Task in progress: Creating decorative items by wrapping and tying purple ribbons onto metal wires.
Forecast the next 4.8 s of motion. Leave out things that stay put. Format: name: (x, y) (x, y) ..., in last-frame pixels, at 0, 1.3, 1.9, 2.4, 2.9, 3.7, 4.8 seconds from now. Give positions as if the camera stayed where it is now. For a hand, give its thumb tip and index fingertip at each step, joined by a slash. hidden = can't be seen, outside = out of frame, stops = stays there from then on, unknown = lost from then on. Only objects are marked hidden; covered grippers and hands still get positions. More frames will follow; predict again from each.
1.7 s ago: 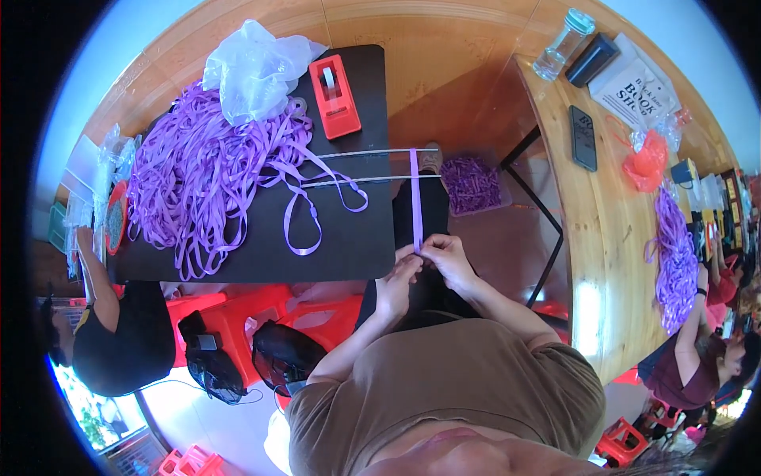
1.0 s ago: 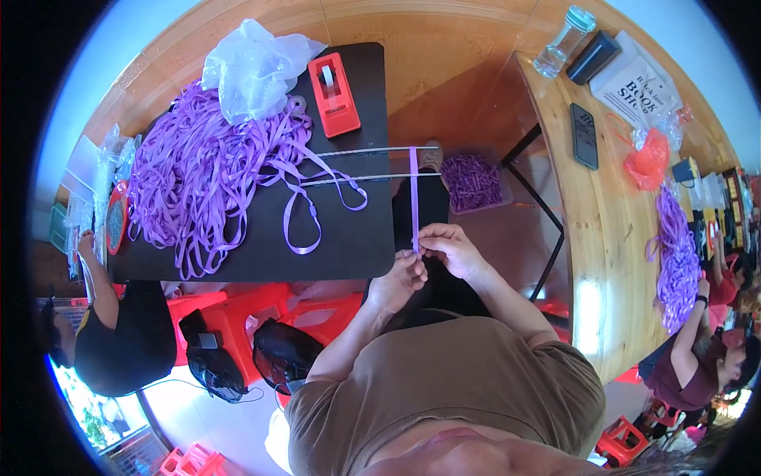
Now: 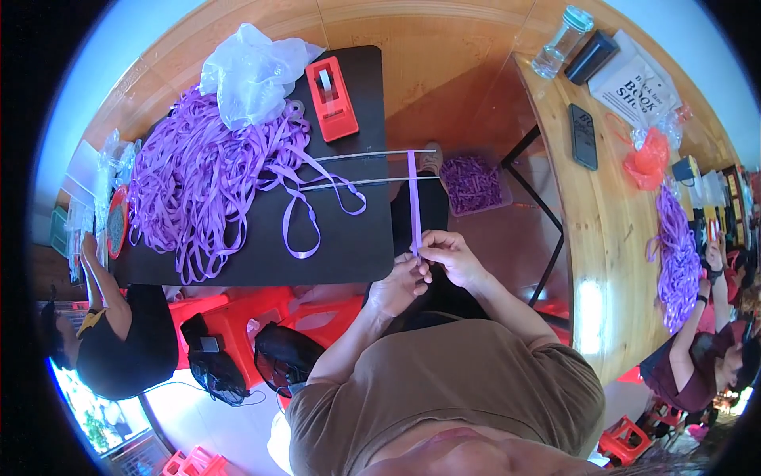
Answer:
purple ribbon lanyard: (414, 205) (417, 203) (416, 202) (414, 201) (424, 194) (484, 189) (461, 216)
left hand: (410, 260)/(415, 262) (418, 260)/(418, 247) (420, 254)/(420, 245) (417, 251)/(419, 249) (437, 221)/(408, 194) (436, 198)/(428, 165) (451, 219)/(461, 218)
right hand: (424, 252)/(422, 254) (428, 245)/(429, 245) (423, 253)/(428, 252) (424, 257)/(425, 255) (449, 243)/(452, 242) (562, 210)/(565, 209) (473, 213)/(467, 196)

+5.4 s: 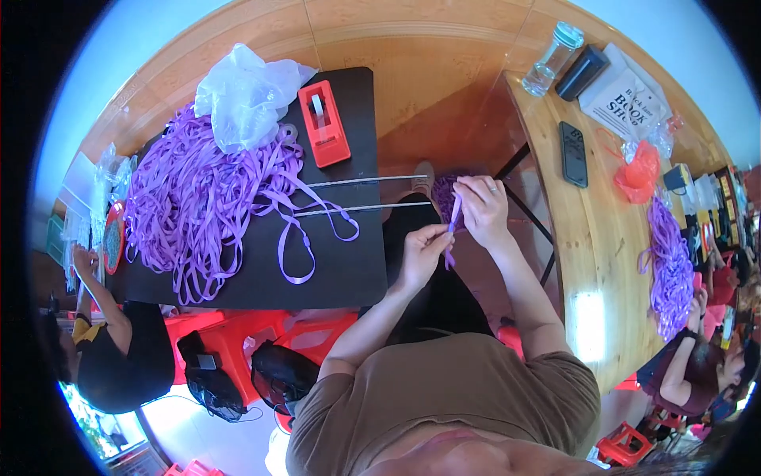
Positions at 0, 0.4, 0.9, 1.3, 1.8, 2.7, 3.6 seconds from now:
purple ribbon lanyard: (453, 223) (421, 191) (413, 195) (417, 227) (415, 244) stops
left hand: (450, 237)/(454, 232) (421, 210)/(426, 202) (413, 213)/(418, 208) (417, 251)/(425, 249) (412, 271)/(421, 272) (413, 308)/(418, 296) (416, 314)/(417, 295)
right hand: (463, 199)/(460, 187) (424, 163)/(418, 154) (408, 198)/(402, 184) (421, 247)/(421, 239) (427, 296)/(418, 301) (427, 301)/(421, 306) (420, 322)/(418, 325)

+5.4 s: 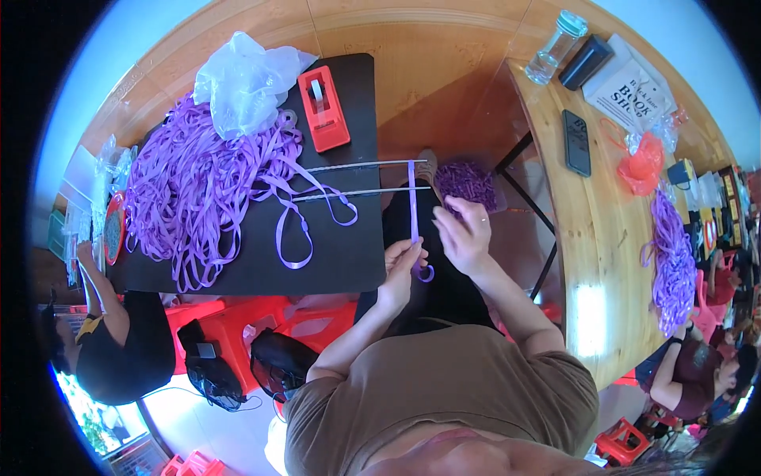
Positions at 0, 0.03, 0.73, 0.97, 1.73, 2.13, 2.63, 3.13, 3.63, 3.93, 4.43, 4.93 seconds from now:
purple ribbon lanyard: (414, 219) (414, 218) (413, 213) (414, 208) (413, 156) (413, 158) (414, 155) (414, 151) (412, 169) (416, 180) (413, 202) (412, 210)
left hand: (415, 246)/(419, 239) (415, 247)/(419, 239) (415, 250)/(422, 246) (415, 251)/(423, 246) (411, 193)/(414, 182) (411, 181)/(405, 165) (414, 176)/(401, 156) (414, 175)/(400, 156) (410, 171)/(406, 156) (414, 180)/(420, 172) (416, 242)/(421, 237) (412, 263)/(420, 264)
right hand: (444, 223)/(441, 210) (440, 224)/(435, 211) (419, 231)/(416, 221) (420, 232)/(416, 221) (417, 125)/(415, 128) (412, 141)/(414, 144) (409, 138)/(414, 137) (408, 125)/(411, 124) (404, 160)/(400, 152) (421, 179)/(418, 178) (439, 208)/(441, 199) (423, 250)/(413, 238)

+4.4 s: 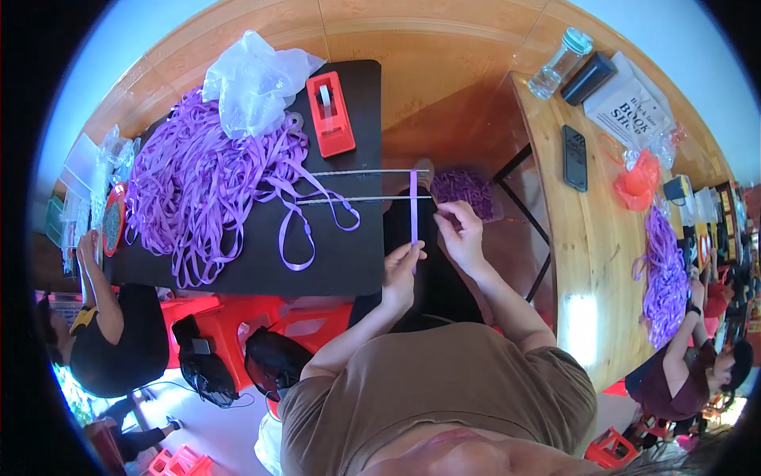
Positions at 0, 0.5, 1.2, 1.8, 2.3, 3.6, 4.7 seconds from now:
purple ribbon lanyard: (414, 209) (413, 218) (417, 210) (416, 173) (416, 190) (414, 187) hidden
left hand: (415, 248)/(419, 243) (410, 269)/(418, 270) (417, 266)/(419, 255) (417, 192)/(403, 171) (417, 191)/(418, 184) (382, 189)/(425, 194) (391, 187)/(424, 184)
right hand: (439, 217)/(442, 209) (421, 257)/(413, 245) (423, 240)/(422, 228) (413, 156)/(413, 161) (421, 199)/(416, 199) (442, 175)/(438, 172) (341, 140)/(347, 145)

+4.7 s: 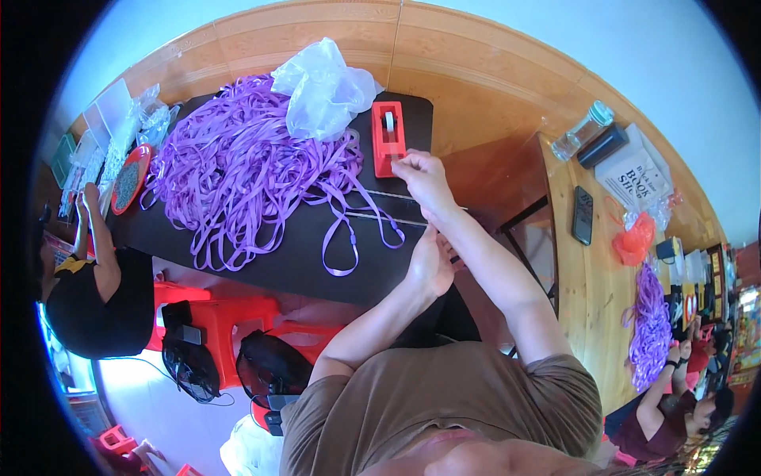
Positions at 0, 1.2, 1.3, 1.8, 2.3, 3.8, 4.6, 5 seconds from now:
right hand: (393, 166)/(396, 171) (455, 221)/(456, 226) (454, 222)/(455, 226) (449, 224)/(454, 226) (451, 223)/(460, 221) (460, 226)/(453, 225) (462, 222)/(454, 196) (477, 196)/(445, 197)

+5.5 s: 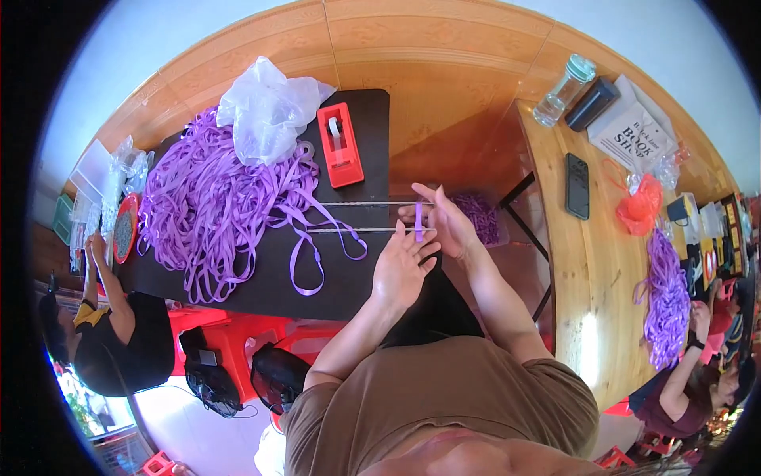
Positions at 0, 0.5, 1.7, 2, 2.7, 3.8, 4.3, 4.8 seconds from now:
purple ribbon lanyard: (419, 220) (420, 221) (423, 227) (425, 227) (429, 226) (473, 208) (453, 265) (453, 264)
left hand: (396, 226)/(428, 229) (398, 228)/(429, 229) (396, 262)/(406, 240) (391, 263)/(403, 245) (381, 265)/(392, 247) (404, 262)/(416, 248) (436, 252)/(445, 243) (439, 253)/(447, 254)
right hand: (439, 188)/(414, 188) (440, 208)/(429, 193) (426, 206)/(425, 198) (428, 206)/(427, 198) (432, 204)/(430, 198) (470, 216)/(470, 198) (454, 273)/(444, 234) (458, 278)/(458, 243)

